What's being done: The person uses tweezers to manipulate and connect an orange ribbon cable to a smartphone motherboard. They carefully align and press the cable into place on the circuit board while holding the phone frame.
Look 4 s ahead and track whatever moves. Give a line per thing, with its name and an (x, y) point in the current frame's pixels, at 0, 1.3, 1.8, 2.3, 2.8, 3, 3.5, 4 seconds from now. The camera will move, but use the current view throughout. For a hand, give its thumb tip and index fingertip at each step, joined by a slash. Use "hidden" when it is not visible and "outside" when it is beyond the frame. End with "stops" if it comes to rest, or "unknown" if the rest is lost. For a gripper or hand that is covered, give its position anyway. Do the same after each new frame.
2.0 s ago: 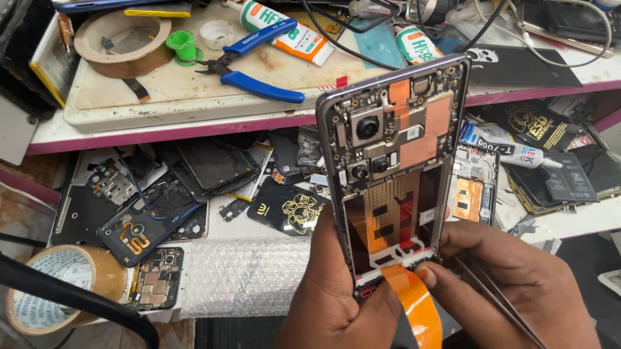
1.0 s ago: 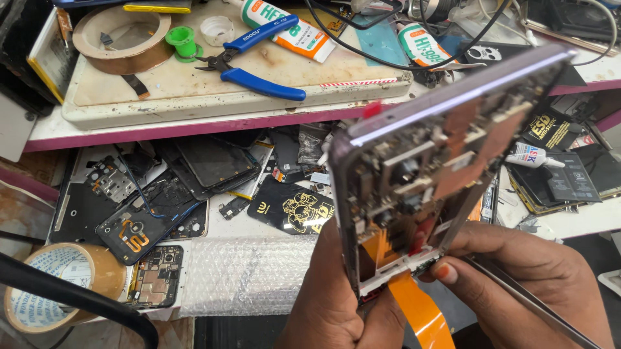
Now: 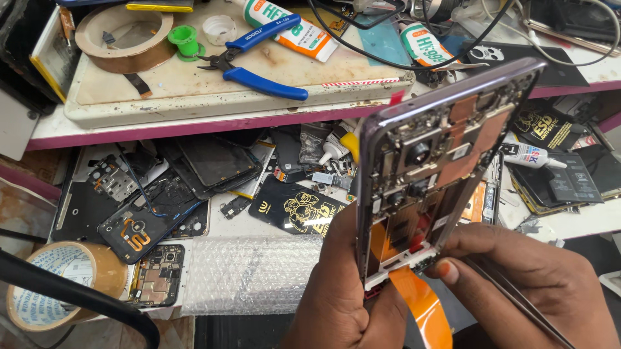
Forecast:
open smartphone with motherboard and cameras: (432, 184) (350, 172) (326, 173) (325, 191) (328, 193) (334, 196) (344, 201) (341, 206)
metal tweezers: (519, 301) (593, 272) (437, 258) (433, 255) (501, 267) (520, 311) (491, 321) (486, 325)
orange ribbon cable: (423, 305) (397, 295) (371, 273) (320, 231) (316, 222) (319, 222) (337, 235) (339, 243)
left hand: (400, 281)/(397, 200) (382, 262)/(356, 174) (380, 249)/(328, 161) (366, 233)/(324, 171) (372, 228)/(326, 169) (374, 226)/(329, 177) (395, 233)/(354, 190) (397, 239)/(354, 197)
right hand: (445, 270)/(438, 249) (493, 212)/(480, 197) (416, 243)/(414, 215) (416, 231)/(414, 215) (438, 233)/(426, 230) (425, 256)/(409, 253) (420, 259)/(407, 263) (425, 262)/(411, 262)

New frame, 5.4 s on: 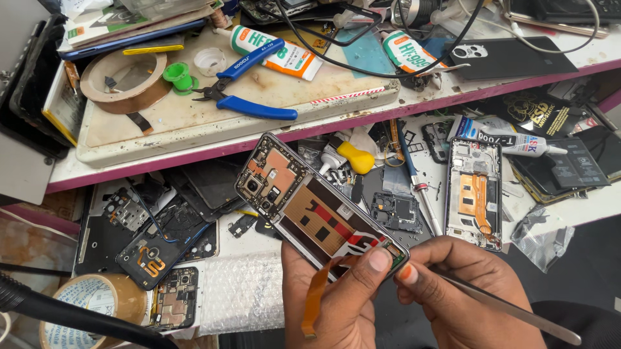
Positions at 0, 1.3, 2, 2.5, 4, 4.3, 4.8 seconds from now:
open smartphone with motherboard and cameras: (320, 213) (326, 205) (365, 189) (368, 192) (331, 241) (330, 245) (361, 253)
metal tweezers: (495, 302) (496, 287) (494, 283) (496, 287) (432, 294) (426, 295) (480, 302)
orange ribbon cable: (315, 289) (333, 255) (396, 270) (410, 275) (405, 289) (407, 284) (422, 277)
left hand: (378, 255)/(326, 211) (374, 252)/(337, 198) (377, 279)/(367, 205) (380, 282)/(373, 203) (305, 220)/(322, 189) (296, 218)/(319, 188) (322, 224)/(351, 194)
right hand: (410, 270)/(407, 263) (409, 261)/(401, 235) (417, 267)/(409, 244) (413, 266)/(415, 247) (379, 308)/(382, 240) (377, 312)/(383, 243) (425, 274)/(425, 263)

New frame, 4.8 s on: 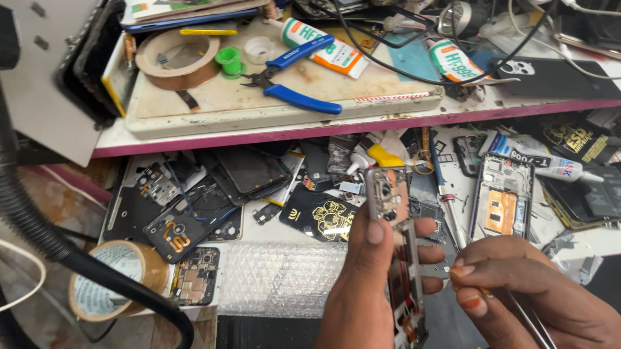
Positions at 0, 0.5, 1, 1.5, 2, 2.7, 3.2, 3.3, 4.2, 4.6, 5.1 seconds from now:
open smartphone with motherboard and cameras: (400, 254) (434, 253) (426, 253) (420, 250) (418, 250) (413, 251) (422, 258) (422, 261) (427, 267) (365, 249) (372, 208)
metal tweezers: (524, 318) (533, 326) (500, 321) (490, 328) (485, 334) outside (504, 343) (509, 340) (499, 344) (559, 314) (573, 223)
orange ribbon cable: (461, 286) (443, 313) (434, 274) (429, 292) hidden hidden (426, 277) (427, 283) (428, 306) (371, 265) (379, 228)
left hand: (368, 219)/(390, 195) (405, 246)/(423, 220) (396, 252)/(411, 219) (394, 247)/(405, 217) (394, 247)/(407, 213) (374, 247)/(390, 206) (364, 242)/(408, 196) (367, 243)/(412, 198) (401, 221)/(427, 175) (311, 214)/(371, 190) (393, 298)/(376, 182)
right hand: (463, 283)/(466, 272) (471, 277)/(484, 272) (439, 294)/(447, 263) (435, 284)/(439, 255) (434, 285)/(435, 256) (438, 297)/(433, 278) (427, 267)/(418, 239) (447, 276)/(441, 261) (450, 279)/(442, 268) (505, 271)/(503, 248) (538, 249)/(565, 198)

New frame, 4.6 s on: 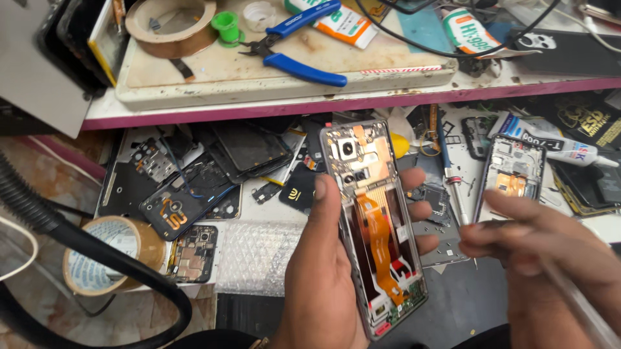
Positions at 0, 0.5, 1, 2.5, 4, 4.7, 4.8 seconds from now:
open smartphone with motherboard and cameras: (374, 228) (385, 184) (423, 175) (435, 183) (441, 194) (371, 179) (370, 181)
metal tweezers: (577, 301) (593, 209) (570, 232) (552, 236) (538, 236) (607, 189) (601, 193)
orange ribbon cable: (379, 244) (391, 205) (417, 204) (429, 210) (435, 216) (369, 187) (369, 188)
left hand: (318, 188)/(382, 167) (405, 278)/(388, 158) (431, 275)/(409, 160) (439, 288)/(411, 162) (445, 272)/(420, 169) (391, 228)/(359, 158) (390, 229)/(360, 160)
right hand: (521, 256)/(520, 231) (553, 235)/(586, 183) outside/(609, 221) (539, 247)/(546, 229) (522, 248)/(524, 227) (602, 219)/(615, 210) (593, 223)/(611, 212)

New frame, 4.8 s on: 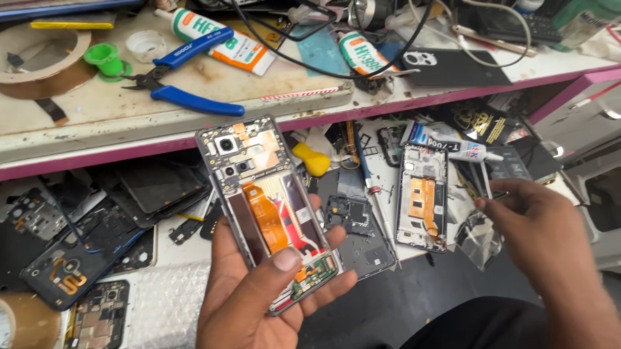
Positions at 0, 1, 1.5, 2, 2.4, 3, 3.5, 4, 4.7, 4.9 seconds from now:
open smartphone with motherboard and cameras: (268, 211) (253, 229) (247, 223) (248, 219) (246, 219) (243, 222) (250, 218) (232, 229) stops
bare purple-edged phone frame: (422, 198) (430, 196) (443, 196) (445, 191) (428, 201) (428, 207) (387, 242) (312, 290) (324, 279) (329, 268)
metal tweezers: (481, 181) hidden hidden hidden hidden hidden (478, 202) (478, 202) (468, 179) (500, 163)
orange ribbon cable: (267, 218) (249, 225) (246, 220) (244, 223) (246, 228) (250, 235) (256, 230) (235, 230) stops
left hand: (287, 259)/(260, 189) (264, 239)/(253, 199) (268, 227)/(222, 204) (274, 226)/(223, 195) (283, 223)/(243, 198) (291, 252)/(246, 190) (300, 241)/(236, 196) (267, 268)/(321, 223) (293, 266)/(347, 235) (298, 277)/(335, 222)
right hand: (480, 207)/(493, 196) (447, 205)/(457, 211) (461, 195)/(457, 209) (471, 188)/(457, 198) (457, 198)/(443, 205) (457, 198)/(442, 207) (418, 225)/(409, 232) (356, 277)/(350, 284) (471, 202)/(490, 183) (499, 184)/(515, 167)

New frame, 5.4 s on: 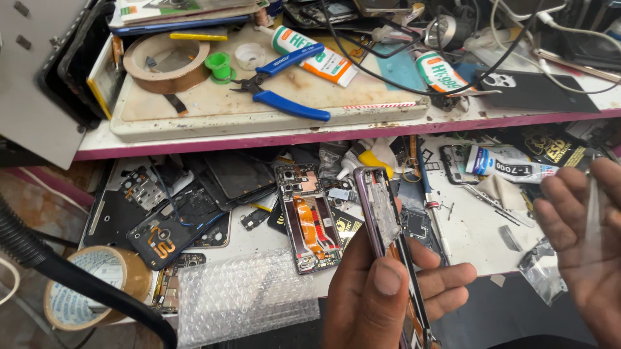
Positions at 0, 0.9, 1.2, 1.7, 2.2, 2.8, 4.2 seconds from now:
bare purple-edged phone frame: (396, 260) (339, 251) (336, 250) (342, 251) (347, 252) (368, 229) (366, 252)
metal tweezers: (593, 218) (486, 316) (486, 312) (469, 321) (473, 321) (477, 326) (482, 320)
left hand: (383, 264)/(397, 220) (286, 225)/(367, 200) (286, 221)/(367, 202) (291, 224)/(371, 210) (306, 222)/(371, 206) (352, 238)/(385, 194) (332, 216)/(387, 214)
right hand: (602, 213)/(604, 177) (470, 317)/(477, 295) (469, 316)/(474, 297) (459, 325)/(464, 300) (462, 327)/(460, 299) (461, 335)/(454, 316) (468, 330)/(457, 310)

